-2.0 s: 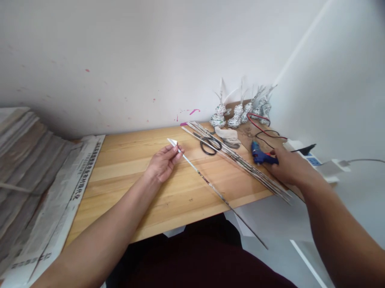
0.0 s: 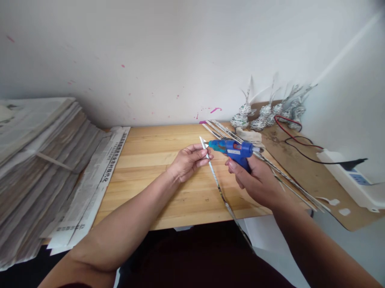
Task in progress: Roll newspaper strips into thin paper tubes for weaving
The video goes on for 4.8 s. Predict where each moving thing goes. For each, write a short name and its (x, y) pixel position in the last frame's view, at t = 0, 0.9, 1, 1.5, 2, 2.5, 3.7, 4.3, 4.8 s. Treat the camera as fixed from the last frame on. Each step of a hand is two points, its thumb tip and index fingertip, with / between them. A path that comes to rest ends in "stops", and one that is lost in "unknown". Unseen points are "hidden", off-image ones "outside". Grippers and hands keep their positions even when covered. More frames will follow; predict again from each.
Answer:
thin rolled newspaper tube: (221, 194) (220, 194) (220, 194) (220, 194) (221, 195) (221, 197) (216, 189) (222, 187) (220, 186)
blue hot glue gun: (236, 151) (236, 158) (233, 158) (227, 164) (280, 170) (292, 161) (292, 168) stops
left hand: (208, 152)/(208, 149) (208, 151)/(207, 148) (208, 152)/(207, 148) (208, 152)/(207, 148) (205, 152)/(206, 147) (205, 152)/(206, 148) (195, 141)/(195, 138) (192, 139)/(192, 137) (191, 139)/(191, 137)
right hand: (231, 162)/(232, 167) (232, 169)/(231, 162) (231, 169)/(231, 161) (229, 174)/(225, 164) (291, 178)/(282, 161) (304, 166)/(297, 156) (192, 156)/(196, 158) (194, 149)/(195, 158) (196, 148)/(199, 162)

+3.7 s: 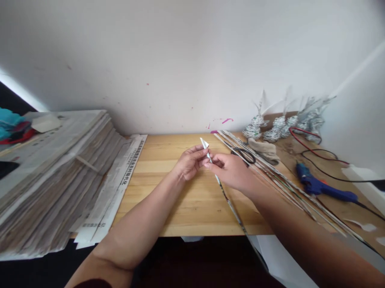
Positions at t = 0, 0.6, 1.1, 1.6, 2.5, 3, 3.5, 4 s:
left hand: (208, 151)/(208, 148) (204, 149)/(205, 146) (204, 149)/(204, 147) (202, 145)/(200, 147) unknown
right hand: (204, 164)/(208, 167) (207, 158)/(207, 167) (209, 158)/(211, 171) (205, 158)/(203, 170) (208, 157)/(205, 170) (209, 156)/(210, 170) (207, 158)/(206, 172) (208, 159)/(213, 173)

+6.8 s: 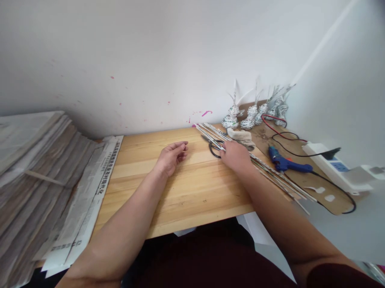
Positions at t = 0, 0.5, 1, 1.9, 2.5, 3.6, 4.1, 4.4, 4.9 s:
black scissors: (215, 147) (215, 147) (215, 147) (195, 154) (197, 153) (200, 145) stops
bunch of rolled newspaper tubes: (254, 161) (258, 159) (256, 159) (253, 160) (255, 160) (217, 155) stops
left hand: (185, 146)/(187, 143) (187, 146)/(188, 143) (189, 147)/(189, 145) (190, 148)/(190, 146) (201, 163)/(203, 159) unknown
right hand: (223, 149)/(225, 149) (225, 143)/(226, 144) (215, 148)/(216, 148) (211, 148)/(213, 146) (216, 142)/(216, 141) (120, 221)/(99, 228) unknown

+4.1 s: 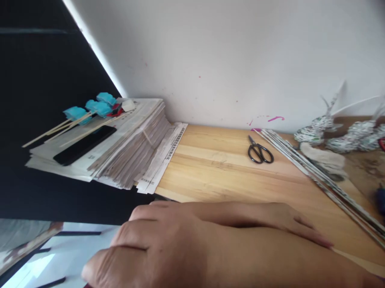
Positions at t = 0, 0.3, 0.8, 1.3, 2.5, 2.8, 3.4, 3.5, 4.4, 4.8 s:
newspaper strip with dense print: hidden hidden hidden hidden (185, 140) (182, 159) (199, 170) (200, 169) (220, 173) (228, 169)
right hand: (119, 284)/(104, 284) (167, 230)/(149, 231) (234, 158)/(231, 155) (231, 164)/(226, 163) (228, 167)/(224, 167) (228, 167)/(223, 167) (229, 165)/(225, 166) (231, 163)/(226, 165) (218, 178)/(224, 167) (230, 163)/(232, 165)

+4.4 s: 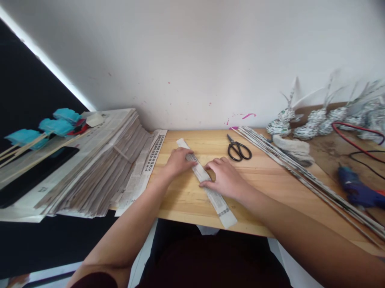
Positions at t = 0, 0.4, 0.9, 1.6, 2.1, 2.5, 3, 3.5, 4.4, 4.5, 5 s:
newspaper strip with dense print: (204, 178) (211, 171) (216, 174) (224, 173) (219, 171) (221, 177) (212, 173) (220, 184) stops
newspaper strip with bold characters: hidden hidden hidden hidden hidden (218, 149) (226, 170) (225, 171) stops
newspaper strip with gray-green picture: hidden hidden hidden hidden (216, 139) (204, 134) (184, 137) (136, 120) (137, 153) (142, 153) (132, 153)
left hand: (194, 162)/(192, 152) (204, 143)/(202, 145) (212, 154)/(212, 151) (211, 155)/(212, 147) (212, 152)/(211, 153) (210, 153)/(208, 154) (188, 138)/(188, 138) (134, 123)/(139, 124) (140, 145)/(138, 142) (145, 145)/(144, 143) (141, 141)/(139, 138)
right hand: (200, 184)/(206, 171) (211, 166)/(213, 167) (208, 171)/(219, 173) (217, 152)/(224, 159) (215, 154)/(220, 162) (215, 153)/(225, 162) (220, 150)/(223, 157) (219, 153)/(221, 158) (215, 157)/(218, 161) stops

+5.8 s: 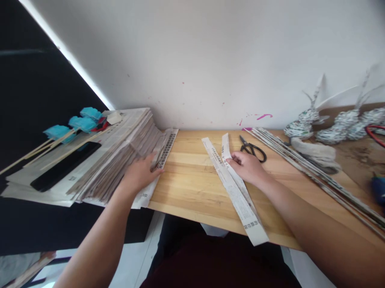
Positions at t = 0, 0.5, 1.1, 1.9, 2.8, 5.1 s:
newspaper strip with dense print: (233, 186) (233, 186) (233, 186) (233, 186) (235, 194) (216, 235)
newspaper strip with bold characters: (236, 177) (236, 176) (236, 176) (236, 177) (237, 175) (252, 167)
newspaper strip with gray-green picture: (156, 154) (154, 157) (157, 151) (149, 163) stops
left hand: (162, 167)/(154, 152) (151, 160)/(149, 158) (162, 167)/(168, 159) (185, 163)/(187, 157) (231, 199)/(234, 192) (204, 234)/(214, 222)
right hand: (227, 159)/(230, 164) (227, 159)/(230, 164) (227, 159)/(231, 165) (227, 160)/(230, 165) (230, 155)/(232, 160) (253, 165)/(249, 160)

